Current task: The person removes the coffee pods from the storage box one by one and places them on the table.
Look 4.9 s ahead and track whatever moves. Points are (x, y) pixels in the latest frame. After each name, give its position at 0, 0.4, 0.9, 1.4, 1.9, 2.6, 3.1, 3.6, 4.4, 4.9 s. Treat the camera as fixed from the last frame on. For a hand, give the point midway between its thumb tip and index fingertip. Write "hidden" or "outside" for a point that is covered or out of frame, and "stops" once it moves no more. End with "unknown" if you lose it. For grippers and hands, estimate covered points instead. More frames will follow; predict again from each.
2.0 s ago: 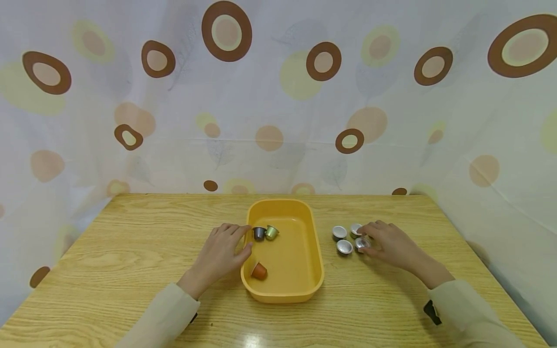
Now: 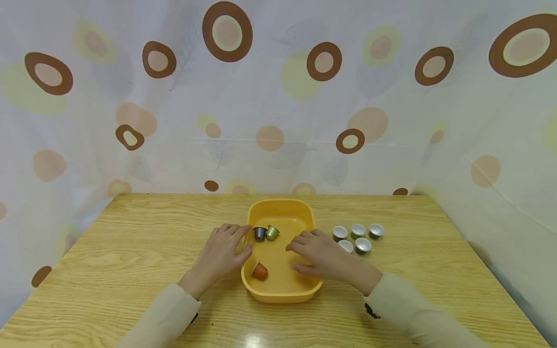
orange coffee pod: (260, 272) (260, 272) (260, 272) (260, 272) (261, 273) (264, 274) (267, 275) (272, 271) (289, 255) (302, 240)
right hand: (295, 255) (283, 261) (272, 263) (266, 267) (266, 271) (268, 272) (270, 272) (274, 268) (290, 253) (304, 239)

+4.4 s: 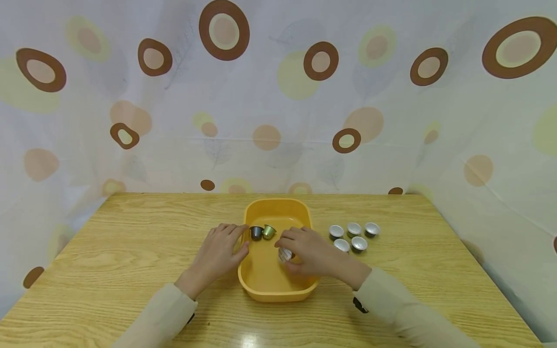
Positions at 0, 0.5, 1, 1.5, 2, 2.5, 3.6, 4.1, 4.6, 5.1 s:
orange coffee pod: (285, 254) (299, 238) (317, 230) (335, 232) (352, 233) (368, 233) (375, 244) stops
right hand: (287, 252) (301, 238) (317, 228) (335, 231) (350, 233) (365, 232) (375, 242) (376, 242) (376, 242) (371, 233)

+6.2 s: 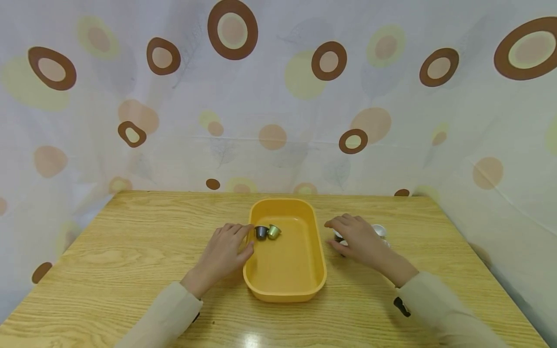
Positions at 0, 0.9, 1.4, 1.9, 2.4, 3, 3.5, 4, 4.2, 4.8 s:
right hand: (330, 232) (305, 229) (294, 226) (288, 225) (283, 225) (281, 227) (282, 230) stops

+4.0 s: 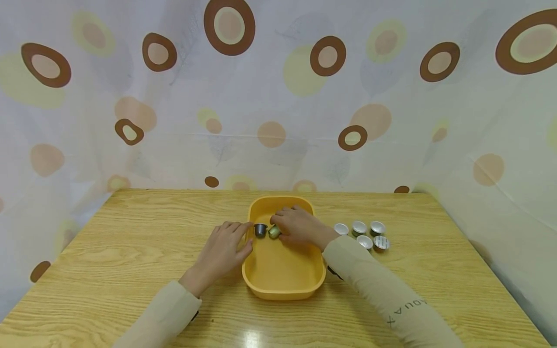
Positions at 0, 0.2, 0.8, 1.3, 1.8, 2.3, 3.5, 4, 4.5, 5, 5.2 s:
green-gold coffee pod: (274, 232) (274, 232) (274, 234) (277, 234) (286, 232) (296, 230) (326, 227) (334, 242) (339, 253) (344, 261) (346, 262)
right hand: (282, 229) (282, 230) (281, 230) (283, 231) (289, 232) (297, 230) (326, 225) (335, 239) (340, 252) (345, 259) (347, 260)

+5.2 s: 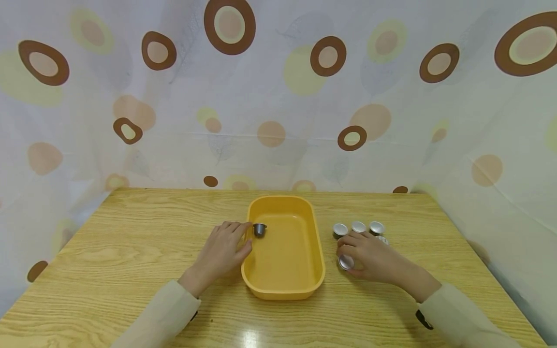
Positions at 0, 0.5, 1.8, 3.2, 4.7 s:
right hand: (346, 260) (348, 262) (348, 261) (338, 245) (295, 230)

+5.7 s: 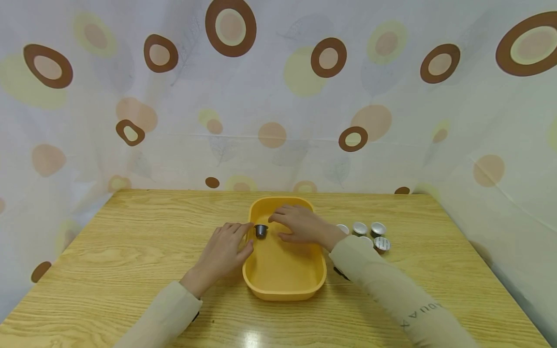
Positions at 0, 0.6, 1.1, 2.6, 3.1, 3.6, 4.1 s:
dark gray coffee pod: (261, 232) (261, 232) (261, 232) (261, 232) (263, 233) (269, 234) (272, 235)

